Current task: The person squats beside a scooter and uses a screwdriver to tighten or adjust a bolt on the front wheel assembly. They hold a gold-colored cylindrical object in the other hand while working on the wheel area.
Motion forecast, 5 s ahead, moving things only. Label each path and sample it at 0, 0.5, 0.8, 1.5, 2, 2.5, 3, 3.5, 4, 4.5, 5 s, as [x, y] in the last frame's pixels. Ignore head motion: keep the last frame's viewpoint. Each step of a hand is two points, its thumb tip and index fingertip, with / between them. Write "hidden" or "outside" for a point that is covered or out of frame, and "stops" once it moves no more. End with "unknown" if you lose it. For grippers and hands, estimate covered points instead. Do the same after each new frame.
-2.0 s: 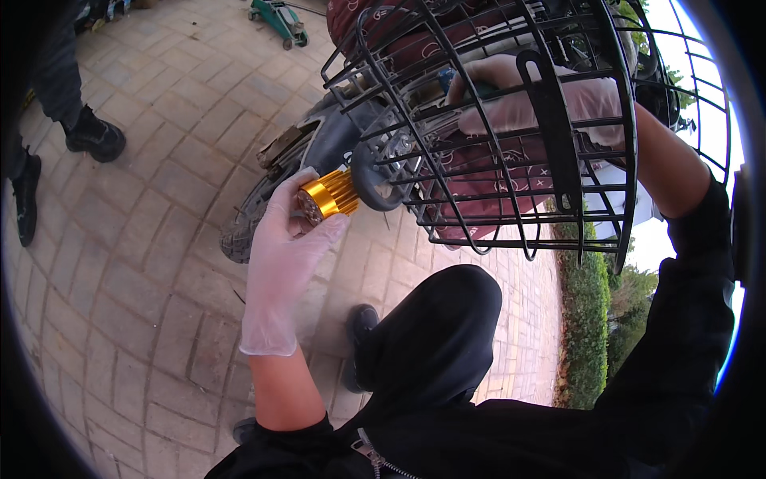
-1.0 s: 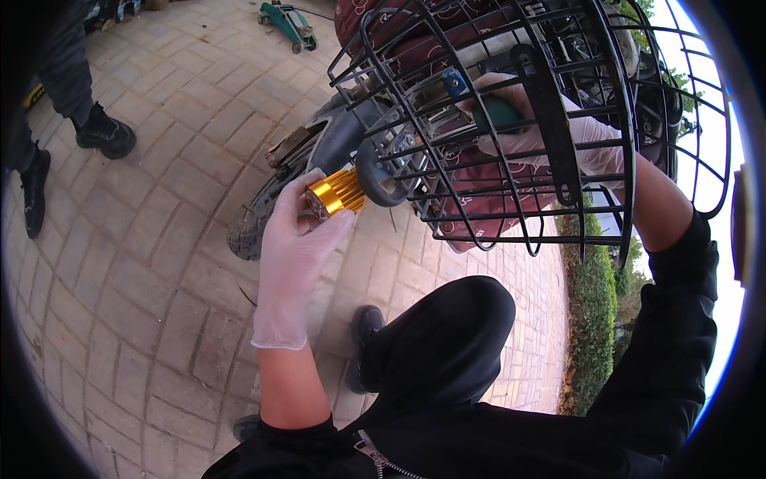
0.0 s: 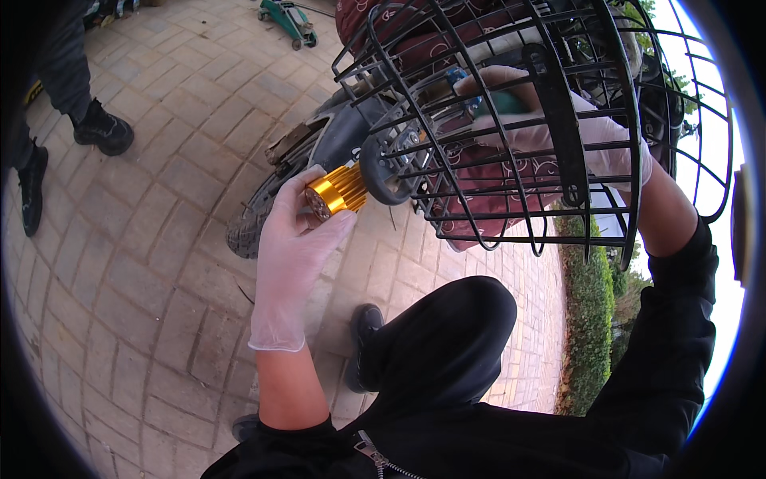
right hand: [487, 135]/[467, 95] [476, 137]/[448, 77] [502, 137]/[470, 84] [514, 109]/[470, 69] [517, 138]/[466, 75] unknown

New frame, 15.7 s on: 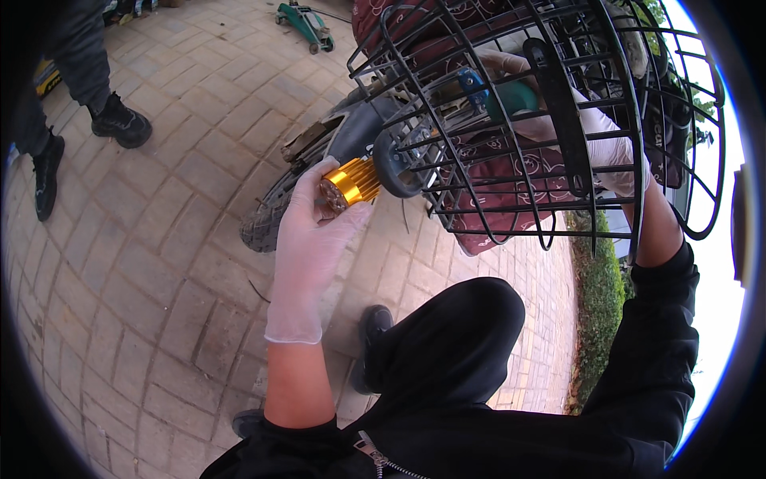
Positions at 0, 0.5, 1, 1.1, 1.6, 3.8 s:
green-handled screwdriver: hidden hidden [499, 99] [498, 102] [498, 99] [468, 173]

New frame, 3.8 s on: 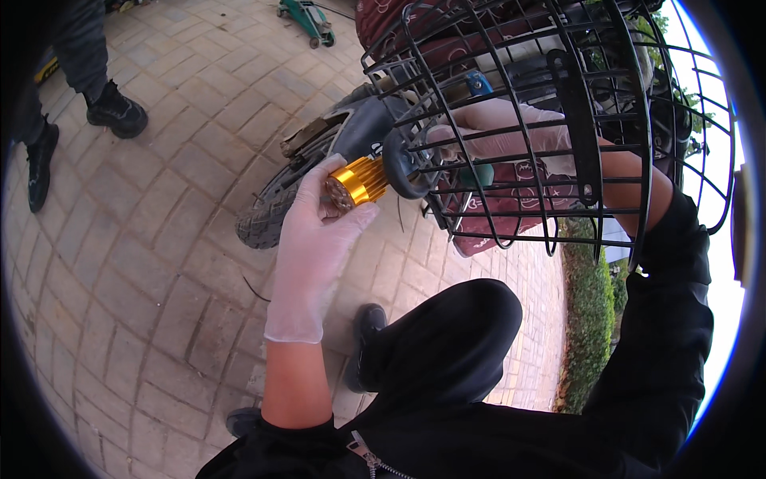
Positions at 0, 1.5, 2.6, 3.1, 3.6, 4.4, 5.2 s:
left hand: [373, 210]/[344, 163] [391, 206]/[350, 162] [388, 209]/[345, 163] [391, 208]/[348, 167] [395, 210]/[352, 165] [394, 209]/[356, 164] [387, 200]/[355, 166]
right hand: [432, 135]/[440, 141] [449, 147]/[437, 149] [441, 158]/[434, 140] [435, 154]/[433, 146] [426, 154]/[432, 151] [430, 142]/[431, 153] [418, 136]/[433, 158]

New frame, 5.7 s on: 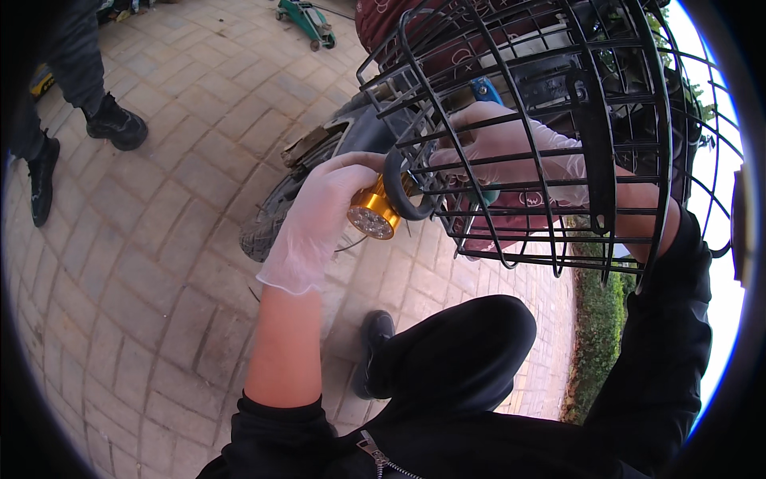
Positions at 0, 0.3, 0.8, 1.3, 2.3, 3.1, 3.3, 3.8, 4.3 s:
gold cylindrical LED headlight: [377, 208] [378, 208] [380, 216] [380, 215] [374, 207] [381, 221] [386, 228] [388, 226] [380, 211]
green-handled screwdriver: [485, 195] [475, 194] [477, 194] [475, 192] hidden hidden [469, 170] hidden hidden
left hand: [370, 168]/[390, 163] [387, 165]/[412, 164] [409, 160]/[419, 165] [411, 170]/[414, 171] [398, 157]/[412, 164] [413, 178]/[420, 182] [414, 177]/[422, 185] [414, 174]/[423, 187] [401, 169]/[421, 181]
right hand: [414, 156]/[431, 161] [419, 161]/[434, 164] [431, 171]/[443, 168] [446, 167]/[444, 148] [434, 175]/[427, 149] [437, 184]/[429, 146] [438, 180]/[431, 149] [440, 177]/[438, 154] [441, 177]/[436, 160]

